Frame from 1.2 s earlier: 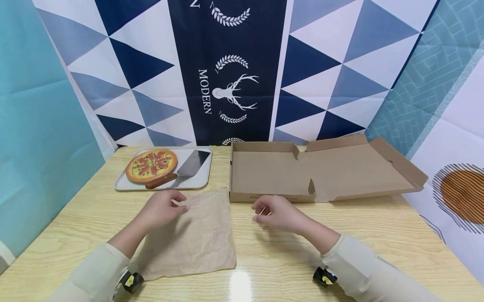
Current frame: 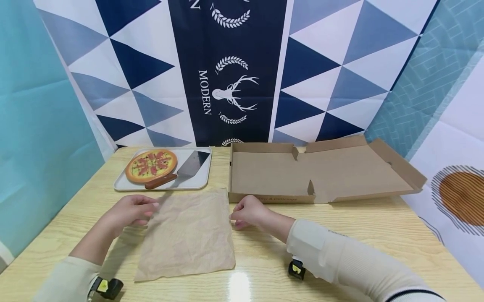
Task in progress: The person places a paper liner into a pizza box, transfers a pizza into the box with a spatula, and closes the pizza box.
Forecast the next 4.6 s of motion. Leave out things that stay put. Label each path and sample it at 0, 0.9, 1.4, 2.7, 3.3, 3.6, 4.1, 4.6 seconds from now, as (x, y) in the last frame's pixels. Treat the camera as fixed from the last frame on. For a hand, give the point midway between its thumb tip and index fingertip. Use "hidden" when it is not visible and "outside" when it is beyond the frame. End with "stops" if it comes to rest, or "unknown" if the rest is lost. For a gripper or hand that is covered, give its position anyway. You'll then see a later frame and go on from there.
brown paper liner: (191, 232) (184, 229) (188, 219) (206, 215) (220, 207) (228, 201) (239, 188) (245, 181)
left hand: (165, 204) (158, 206) (155, 205) (178, 213) (188, 203) (193, 195) (206, 184) (212, 174)
right hand: (239, 218) (229, 212) (232, 201) (253, 197) (267, 191) (274, 187) (283, 177) (289, 173)

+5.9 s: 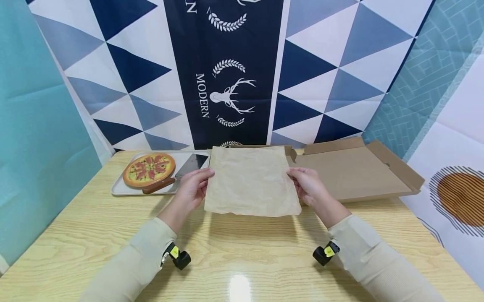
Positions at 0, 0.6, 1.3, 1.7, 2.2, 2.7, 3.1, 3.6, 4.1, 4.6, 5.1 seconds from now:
brown paper liner: (250, 180) (254, 178) (260, 174) (264, 169) (269, 166) (273, 165) (275, 166) (277, 165) (277, 168) (275, 167) (269, 168)
left hand: (220, 170) (225, 169) (231, 168) (232, 168) (232, 170) (231, 176) (233, 179) (234, 180) stops
right hand: (294, 172) (297, 169) (299, 166) (303, 163) (308, 159) (312, 159) (313, 159) (315, 159) (315, 159) (310, 156) (302, 154)

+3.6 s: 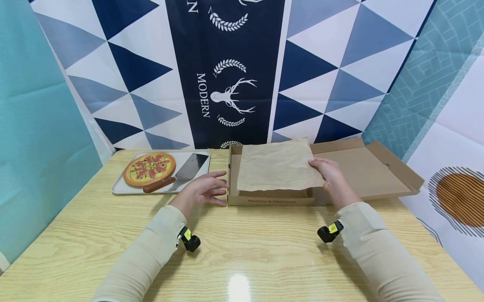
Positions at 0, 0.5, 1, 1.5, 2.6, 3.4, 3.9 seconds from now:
brown paper liner: (278, 165) (277, 168) (275, 167) (269, 168) (263, 171) (264, 175) (264, 175)
right hand: (315, 159) (315, 159) (311, 156) (302, 154) (290, 152) (300, 162) (299, 169)

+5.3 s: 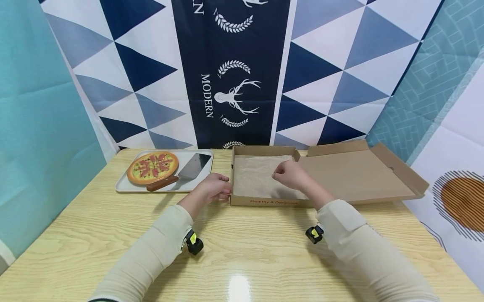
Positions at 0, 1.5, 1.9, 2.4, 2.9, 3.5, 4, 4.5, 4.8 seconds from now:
left hand: (239, 184) (215, 191) (210, 191) (206, 189) (203, 188) (200, 186) (198, 182) (192, 182) (190, 182)
right hand: (282, 177) (255, 187) (247, 191) (239, 192) (230, 193) (217, 196) stops

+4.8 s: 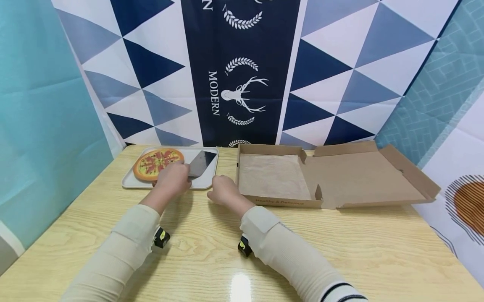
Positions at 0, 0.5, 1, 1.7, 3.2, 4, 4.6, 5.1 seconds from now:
metal spatula with wooden handle: (193, 168) (192, 168) (191, 168) (186, 171) (183, 176) (173, 179) (159, 184) (147, 194)
left hand: (195, 180) (194, 178) (193, 178) (187, 184) (179, 194) (170, 193) (154, 199) (139, 206)
right hand: (220, 193) (216, 187) (219, 181) stops

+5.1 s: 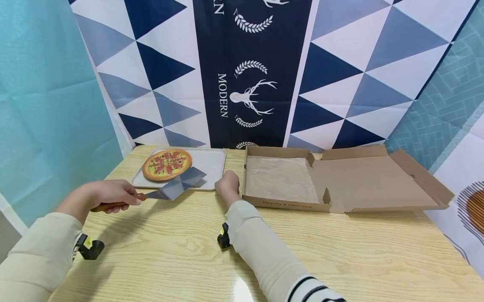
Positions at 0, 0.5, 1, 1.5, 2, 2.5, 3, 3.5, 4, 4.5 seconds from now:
metal spatula with wooden handle: (159, 194) (142, 200) (124, 206) (116, 202) (112, 197) (118, 195) (124, 193) (125, 194) (128, 193) (131, 192)
left hand: (149, 205) (130, 210) (107, 213) (95, 210) (93, 202) (103, 198) (112, 197) (114, 199) (118, 196) (121, 196)

